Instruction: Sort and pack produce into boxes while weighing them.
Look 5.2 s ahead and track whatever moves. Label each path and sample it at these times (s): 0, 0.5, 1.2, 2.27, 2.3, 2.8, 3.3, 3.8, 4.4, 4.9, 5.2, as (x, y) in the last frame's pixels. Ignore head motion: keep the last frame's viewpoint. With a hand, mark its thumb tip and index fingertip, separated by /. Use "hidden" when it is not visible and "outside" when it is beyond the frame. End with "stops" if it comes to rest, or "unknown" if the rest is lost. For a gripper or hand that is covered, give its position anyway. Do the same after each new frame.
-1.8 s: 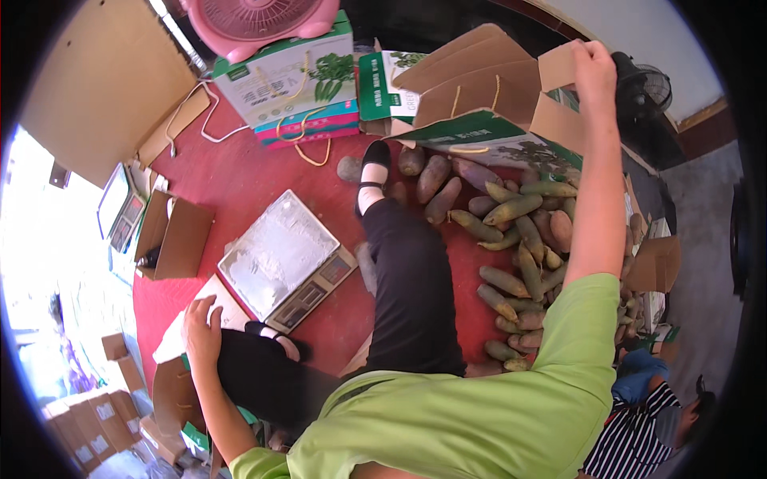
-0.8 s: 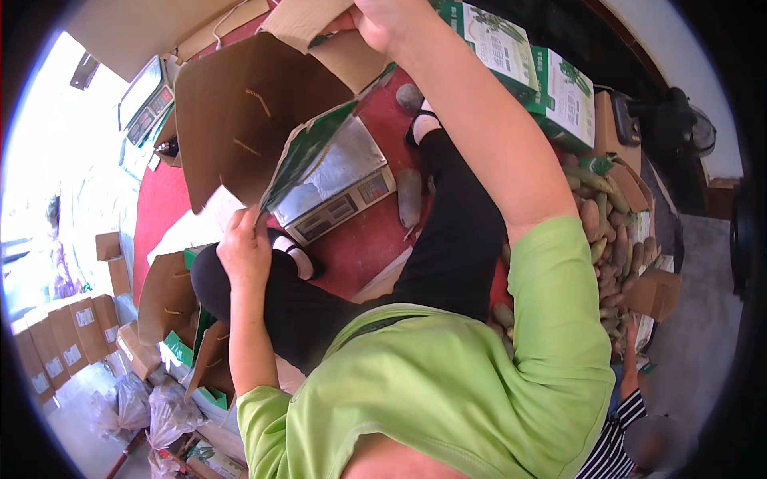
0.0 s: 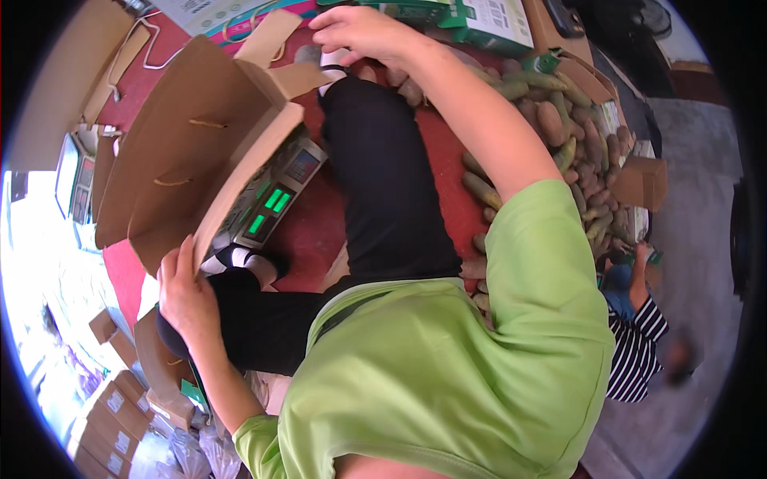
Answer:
open green cardboard box with rope handles: (204, 156) (210, 150) (197, 157) (199, 175) (199, 176) (193, 168) (209, 160) (207, 161) (206, 155) (202, 162) (197, 172)
thick green radish: hidden (472, 157) (471, 164) outside outside (186, 217) hidden hidden hidden hidden hidden
brownish oblong radish: hidden hidden hidden hidden hidden hidden (450, 211) (452, 206) (448, 210) (449, 180) (446, 98)
left hand: (192, 272)/(189, 239) (184, 276)/(181, 248) (183, 293)/(180, 257) (198, 273)/(189, 249) (198, 273)/(190, 249) (200, 274)/(191, 248) (191, 271)/(185, 243) (187, 276)/(180, 248) (190, 280)/(182, 249) (196, 273)/(188, 245) (199, 273)/(188, 246)
right hand: (311, 40)/(310, 31) (471, 160)/(475, 152) (480, 175)/(482, 156) (330, 7)/outside (291, 7)/outside (201, 215)/(187, 192) (364, 53)/(355, 34) (428, 219)/(427, 211) (435, 206)/(443, 215) (432, 200)/(450, 188) (433, 124)/(448, 94)

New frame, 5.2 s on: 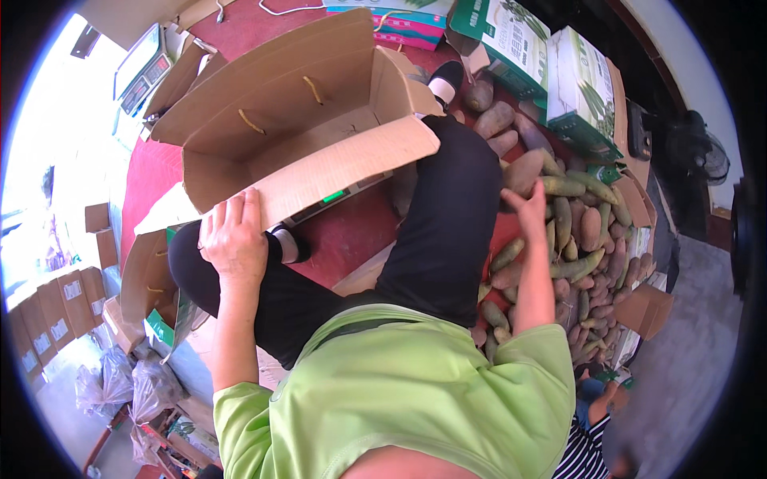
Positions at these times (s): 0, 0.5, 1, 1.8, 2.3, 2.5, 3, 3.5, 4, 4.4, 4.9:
open green cardboard box with rope handles: (296, 126) (291, 135) (307, 132) (312, 119) (311, 124) (311, 117) (299, 123) (298, 128) (304, 129) (318, 117) (312, 113)
brownish oblong radish: (523, 175) (344, 51) (376, 126) stops
purplish oval radish: (506, 275) (506, 275) (506, 275) (503, 279) (509, 277) (505, 273) (518, 177) (375, 65) (305, 141) stops
right hand: (504, 192)/(526, 172) (375, 88)/(352, 26) (384, 88)/(373, 72) (510, 260)/(532, 267) (501, 268)/(512, 280) (501, 266)/(506, 275) (517, 188)/(519, 176) (388, 83)/(385, 34) (307, 117)/(289, 82) (499, 145)/(498, 133) (467, 219)/(477, 224)

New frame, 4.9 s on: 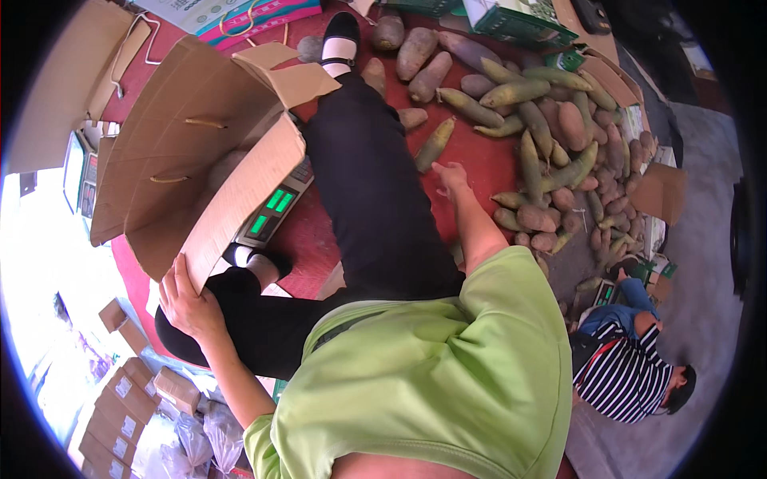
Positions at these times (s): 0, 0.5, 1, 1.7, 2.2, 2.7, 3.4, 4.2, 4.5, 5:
open green cardboard box with rope handles: (204, 156) (213, 160) (195, 176) (194, 184) (197, 173) (208, 158) (199, 159) (197, 169) (191, 179) (187, 185)
green radish with yellow tip: (434, 145) (448, 134) (433, 105) (204, 59) (246, 137) stops
long green radish: (469, 242) (469, 242) (469, 242) (469, 242) (469, 242) (469, 242) (462, 238) (463, 195) (462, 127) (221, 66)
right hand: (432, 164)/(447, 163) (427, 157)/(441, 152) (432, 142)/(437, 129) (245, 80)/(205, 27) (276, 57)/(264, 35) (453, 184)/(455, 174) (463, 233)/(471, 232) (447, 213)/(464, 201) (448, 144)/(469, 113) (239, 53)/(244, 12)

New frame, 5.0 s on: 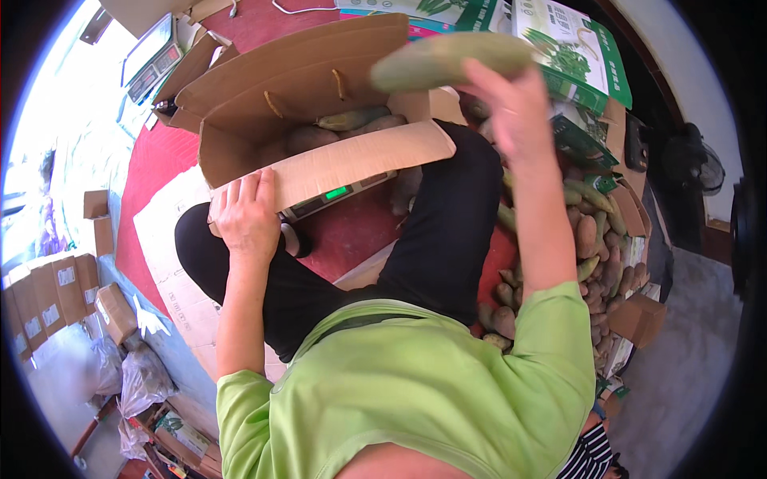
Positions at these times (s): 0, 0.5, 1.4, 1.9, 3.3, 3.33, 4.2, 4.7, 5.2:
open green cardboard box with rope handles: (312, 117) (325, 109) (336, 109) (326, 109) (319, 116) (317, 117) (320, 113) (326, 109) (322, 104)
long green radish: (452, 61) (317, 138) stops
reddish-brown radish: hidden hidden (444, 300) (460, 280) (286, 135) stops
large fat brown radish: hidden hidden hidden hidden hidden hidden (492, 246) (492, 246) (474, 250)
right hand: (472, 65)/(476, 41) (512, 142)/(510, 132) (444, 293)/(460, 297) (460, 273)/(478, 271) (389, 77)/(390, 59) (413, 77)/(413, 60) (398, 95)/(395, 81) (446, 99)/(443, 89) (472, 262)/(480, 258)

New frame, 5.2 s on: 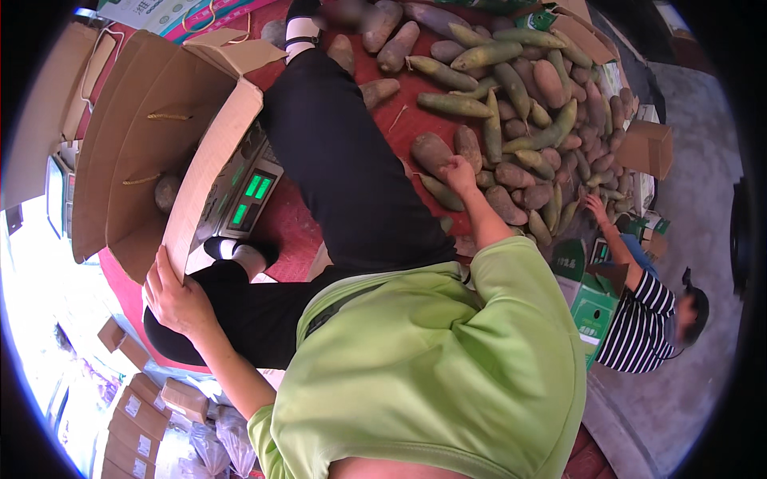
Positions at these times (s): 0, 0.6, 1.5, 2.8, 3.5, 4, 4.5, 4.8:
open green cardboard box with rope handles: (168, 150) (160, 150) (130, 198) (169, 155) (155, 184) (138, 209) (123, 230) (123, 230)
large fat brown radish: (434, 156) (426, 150) outside (204, 109) stops
tapered green radish: (441, 193) (441, 193) hidden (432, 189) (434, 164) (435, 142) (370, 153) (329, 162)
left hand: (172, 275)/(159, 246) (174, 278)/(160, 247) (176, 274)/(161, 244) (172, 273)/(159, 246) (164, 293)/(153, 273) (163, 294)/(148, 279) (154, 292)/(126, 282) (128, 320)/(107, 308)
right hand: (438, 169)/(445, 160) (422, 168)/(433, 130) outside (423, 178)/(433, 166) (435, 182)/(438, 174) (438, 148)/(443, 126) (425, 145)/(432, 130) (405, 103)/(401, 94)

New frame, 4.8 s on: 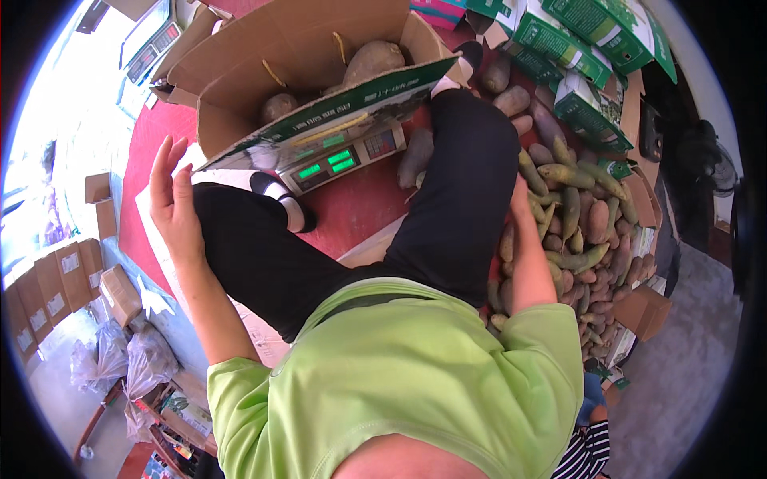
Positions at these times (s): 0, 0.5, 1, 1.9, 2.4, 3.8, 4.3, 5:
open green cardboard box with rope handles: (318, 84) (300, 65) (284, 70) (156, 240) (242, 340) hidden hidden hidden
green and white printed gift box: (611, 29) (611, 29) (611, 29) (611, 29) (611, 29) (611, 29) (612, 12) (621, 11)
left hand: (187, 166)/(171, 137) (211, 124)/(208, 129) (228, 114)/(226, 131) (155, 294)/(156, 294) (201, 349)/(202, 352) (276, 131)/(278, 117) (264, 126)/(264, 117) (255, 135)/(253, 125)
right hand: (498, 177)/(498, 168) (464, 35)/(475, 41) (448, 42)/(459, 48) (202, 150)/(211, 141) (268, 289)/(267, 286) (577, 57)/(577, 52) (613, 53)/(624, 64) (648, 43)/(648, 44)

